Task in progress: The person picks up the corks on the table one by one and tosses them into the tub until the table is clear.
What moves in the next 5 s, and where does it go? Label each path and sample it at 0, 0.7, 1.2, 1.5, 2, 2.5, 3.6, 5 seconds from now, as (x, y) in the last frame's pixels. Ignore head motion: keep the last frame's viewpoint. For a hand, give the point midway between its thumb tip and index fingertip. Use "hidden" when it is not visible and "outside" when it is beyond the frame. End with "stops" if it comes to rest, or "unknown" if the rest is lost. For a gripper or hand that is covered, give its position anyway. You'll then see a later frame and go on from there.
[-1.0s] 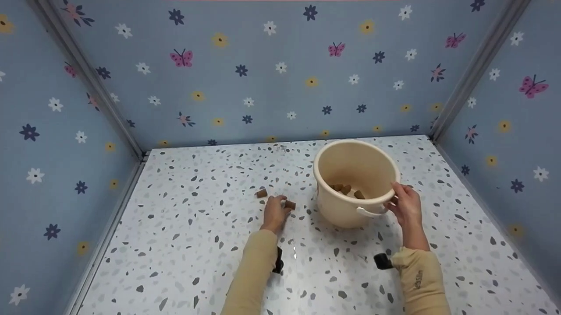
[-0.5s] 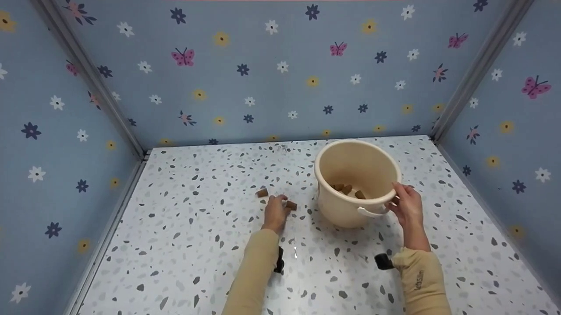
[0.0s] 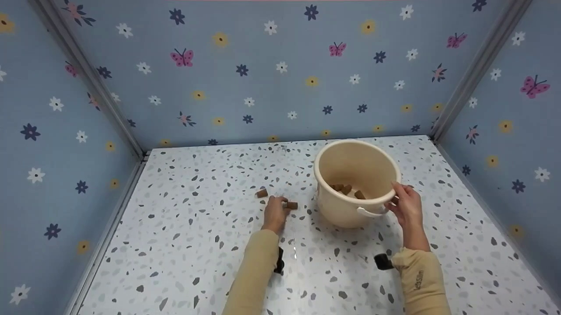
brown cork: (292, 206) (292, 206) (292, 192) (294, 182) (303, 168) (325, 168) hidden hidden
left hand: (282, 202) (283, 203) (282, 192) (285, 182) (294, 168) (314, 168) (311, 163) (260, 179)

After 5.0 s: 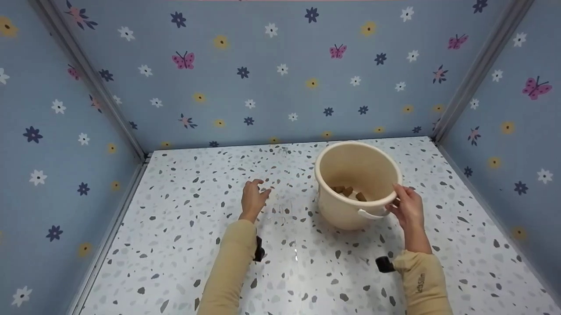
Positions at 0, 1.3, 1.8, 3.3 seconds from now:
brown cork: (262, 196) (262, 196) (266, 197) (278, 173)
left hand: (261, 181) (255, 192) (259, 196) (271, 173)

